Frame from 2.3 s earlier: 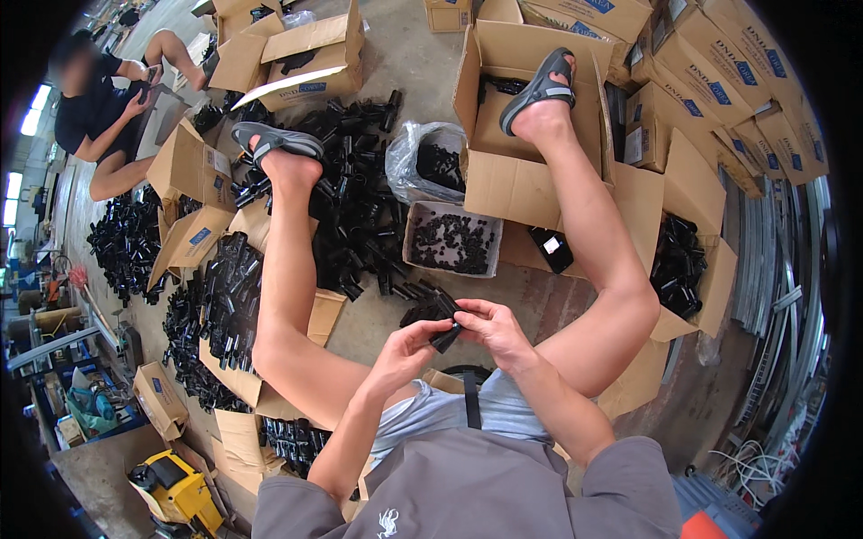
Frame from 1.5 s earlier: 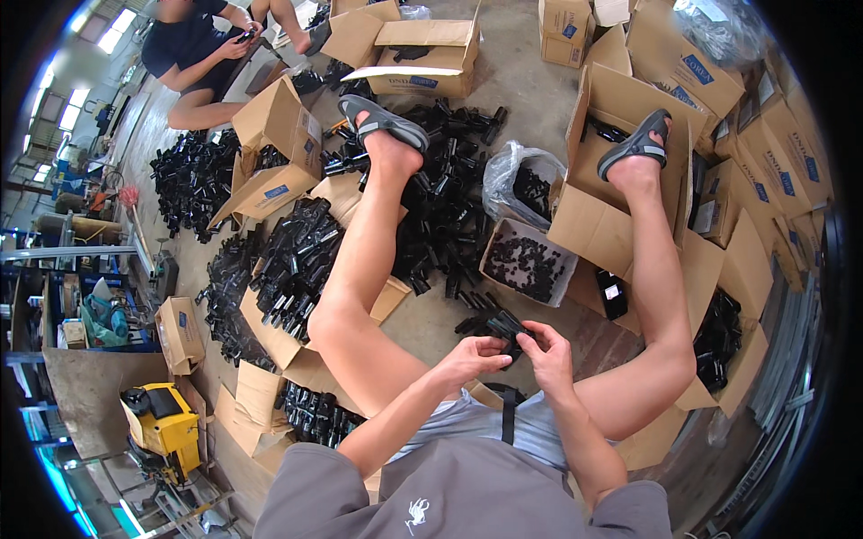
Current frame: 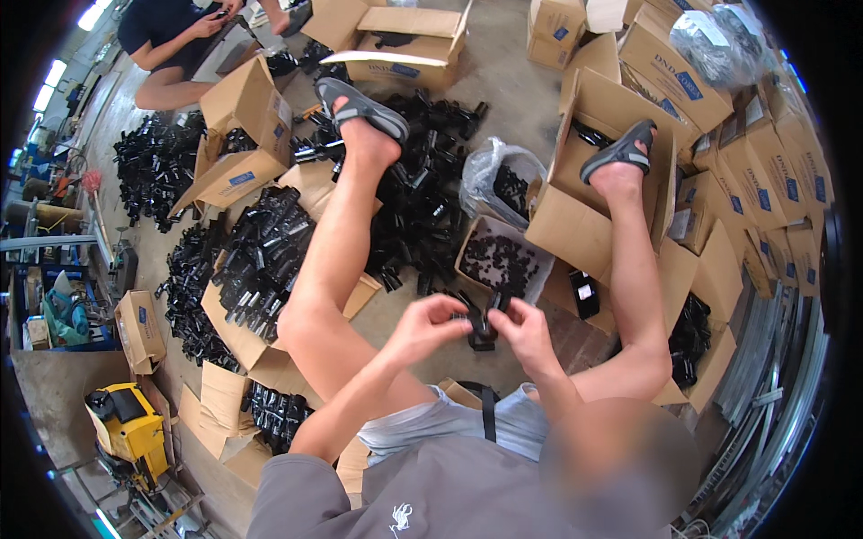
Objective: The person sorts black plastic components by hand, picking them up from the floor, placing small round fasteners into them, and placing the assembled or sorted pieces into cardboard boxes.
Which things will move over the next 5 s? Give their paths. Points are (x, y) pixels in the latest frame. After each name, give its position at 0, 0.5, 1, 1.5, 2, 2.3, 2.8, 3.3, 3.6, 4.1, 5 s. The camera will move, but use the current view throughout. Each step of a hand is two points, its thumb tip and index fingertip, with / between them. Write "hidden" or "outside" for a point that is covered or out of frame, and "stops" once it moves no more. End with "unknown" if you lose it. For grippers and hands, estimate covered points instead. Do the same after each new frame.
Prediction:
black plastic joint assembly: (480, 321) (446, 266) (456, 268) (448, 258) (456, 267) (474, 290) (504, 319) (484, 311) (459, 311) (425, 289) (451, 305)
small black bolt: hidden hidden hidden hidden (482, 280) (505, 305) hidden hidden hidden hidden hidden
left hand: (466, 331)/(467, 311) (436, 260)/(429, 237) (447, 264)/(444, 242) (431, 252)/(431, 238) (428, 266)/(435, 246) (454, 290)/(445, 252) (493, 337)/(477, 280) (482, 332)/(476, 290) (464, 323)/(460, 300) (427, 299)/(424, 283) (461, 317)/(454, 302)
right hand: (490, 317)/(489, 311) (487, 245)/(480, 246) (522, 180)/(521, 177) (515, 178)/(519, 173) (486, 289)/(489, 276) (509, 315)/(510, 302) (523, 329)/(520, 319) (502, 314)/(488, 318) (475, 315)/(470, 326) (500, 272)/(502, 260) (473, 308)/(477, 303)

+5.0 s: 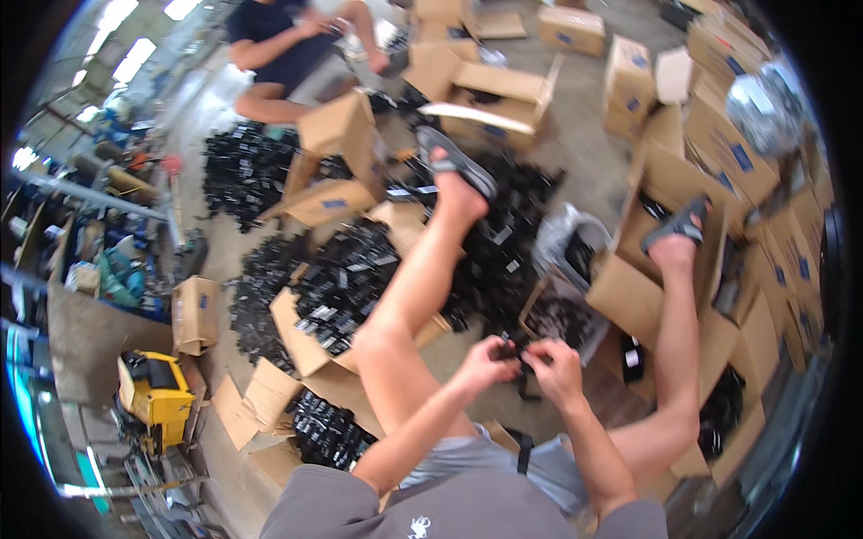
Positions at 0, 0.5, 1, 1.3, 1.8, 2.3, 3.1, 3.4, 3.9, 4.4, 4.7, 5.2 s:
black plastic joint assembly: (510, 350) (517, 357) (521, 356) (520, 359) (522, 353) (522, 355) (527, 359) (530, 358) (535, 354) (541, 360) (544, 360) (547, 365)
left hand: (516, 363)/(512, 349) (523, 372)/(520, 359) (522, 370)/(519, 357) (521, 370)/(517, 358) (523, 366)/(520, 356) (523, 366)/(521, 354) (526, 375)/(524, 361) (528, 374)/(526, 360) (534, 371)/(532, 357) (540, 376)/(538, 362) (542, 379)/(540, 365) (544, 383)/(543, 370)
right hand: (528, 355)/(532, 351) (530, 368)/(532, 364) (532, 368)/(534, 360) (532, 367)/(534, 360) (530, 365)/(535, 360) (533, 364)/(537, 360) (538, 374)/(542, 368) (537, 374)/(542, 368) (542, 368)/(547, 362) (549, 373)/(555, 363) (551, 376)/(558, 367) (554, 381)/(559, 372)

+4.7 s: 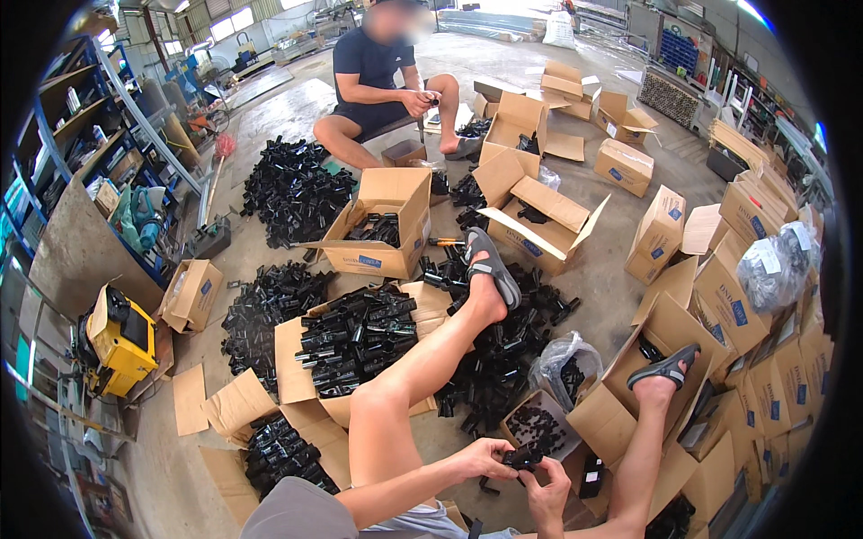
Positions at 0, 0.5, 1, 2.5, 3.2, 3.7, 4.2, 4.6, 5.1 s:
black plastic joint assembly: (522, 458) (523, 463) (521, 461) (558, 464) (544, 470) (544, 490) (564, 466) (579, 431) (548, 426)
left hand: (515, 474)/(516, 462) (515, 478)/(517, 467) (512, 478)/(513, 466) (541, 482)/(541, 459) (536, 485)/(541, 463) (530, 503)/(541, 484) (540, 472)/(549, 452) (556, 447)/(563, 424) (543, 436)/(551, 415)
right hand: (524, 473)/(532, 467) (525, 477)/(532, 472) (524, 475)/(541, 454) (578, 468)/(578, 454) (593, 474)/(604, 449) outside/(374, 528) (394, 513)/(389, 408) (395, 487)/(405, 405) (532, 480)/(550, 435)

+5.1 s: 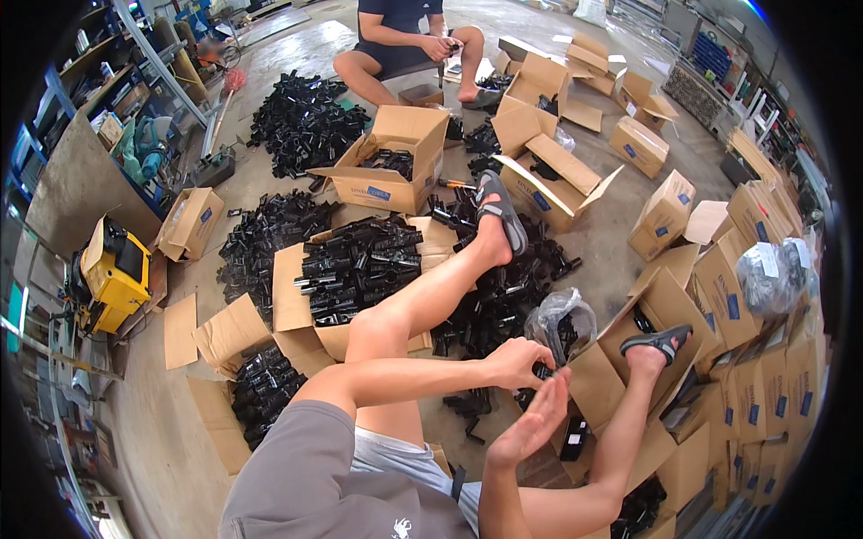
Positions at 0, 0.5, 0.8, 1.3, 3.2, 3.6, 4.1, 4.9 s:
black plastic joint assembly: (545, 372) (529, 390) (519, 394) (515, 397) (484, 365) (492, 372) (498, 401) (463, 395)
left hand: (540, 381)/(548, 361) (520, 400)/(528, 382) (513, 408)/(520, 386) (507, 411)/(510, 390) (484, 371)/(485, 359) (486, 382)/(497, 357) (499, 413)/(511, 390) (463, 381)/(463, 379)
right hand: (536, 416)/(553, 373) (538, 401)/(552, 387) (527, 402)/(538, 390) (526, 407)/(536, 393) (564, 333)/(568, 334) (523, 375)/(524, 365) (524, 417)/(524, 404) (532, 396)/(531, 395)

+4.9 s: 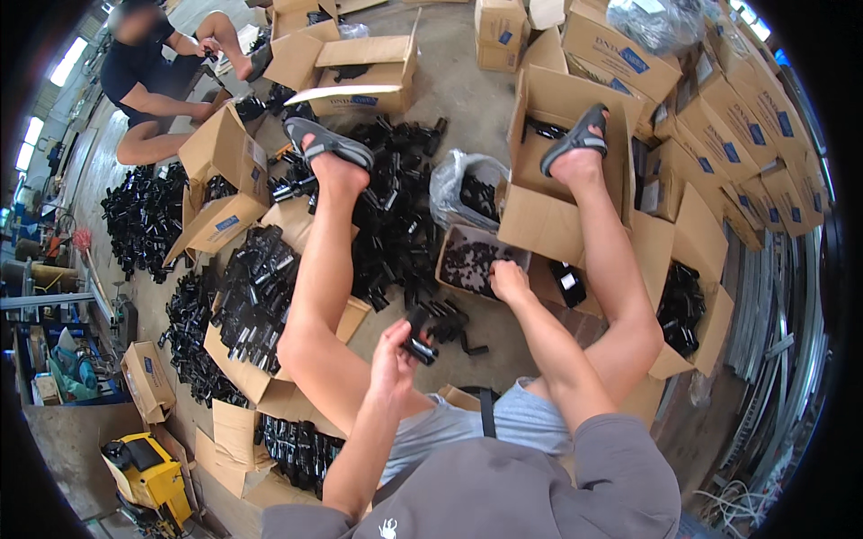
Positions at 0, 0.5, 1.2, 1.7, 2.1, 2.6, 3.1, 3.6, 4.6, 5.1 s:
black plastic joint assembly: (418, 337) (446, 353) (430, 292) (425, 291) (426, 292) (429, 290) (434, 289) (439, 288) (444, 282) (439, 288)
left hand: (406, 327)/(407, 321) (442, 343)/(439, 341) (417, 292)/(411, 280) (422, 301)/(411, 292) (420, 302)/(408, 290) (430, 300)/(418, 291) (438, 299)/(424, 292) stops
right hand: (493, 274)/(493, 273) (486, 275)/(484, 272) (461, 290)/(460, 281) (444, 301)/(447, 291) (442, 299)/(442, 289) (447, 297)/(444, 292) (452, 294)/(451, 293) (455, 297)/(454, 289) stops

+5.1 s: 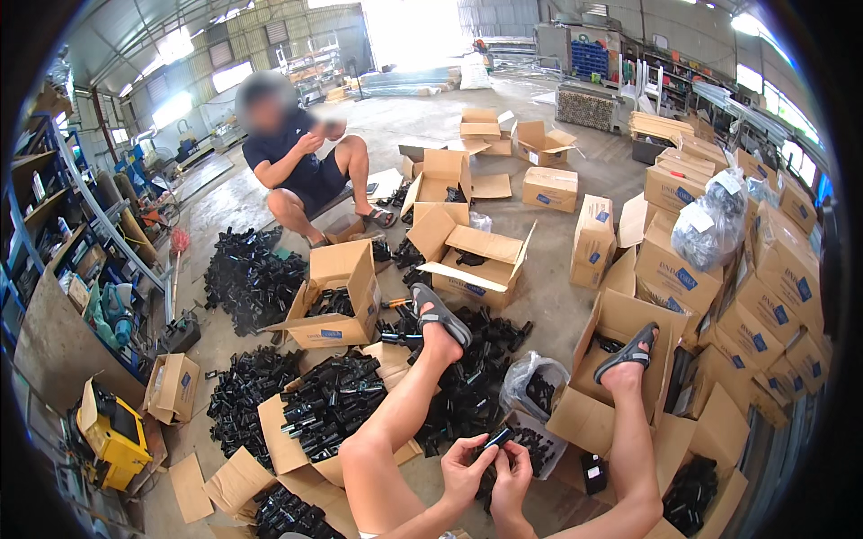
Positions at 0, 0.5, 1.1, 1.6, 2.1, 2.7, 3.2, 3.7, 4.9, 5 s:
black plastic joint assembly: (494, 442) (500, 444) (484, 447) (500, 456) (651, 486) (690, 520) hidden hidden hidden hidden
left hand: (493, 449)/(486, 439) (500, 452)/(494, 441) (473, 441)/(474, 431) (488, 459)/(488, 448) (487, 456)/(490, 448) (445, 454)/(446, 456) (438, 442)/(441, 444) (433, 442)/(436, 441) (468, 492)/(467, 486) (469, 495)/(467, 488)
right hand: (506, 449)/(504, 444) (509, 453)/(510, 448) (514, 454)/(517, 444) (485, 470)/(489, 460) (653, 484)/(650, 481) (692, 523)/(686, 527) outside (741, 475)/(741, 467) (562, 453)/(562, 439) (562, 450)/(561, 434)

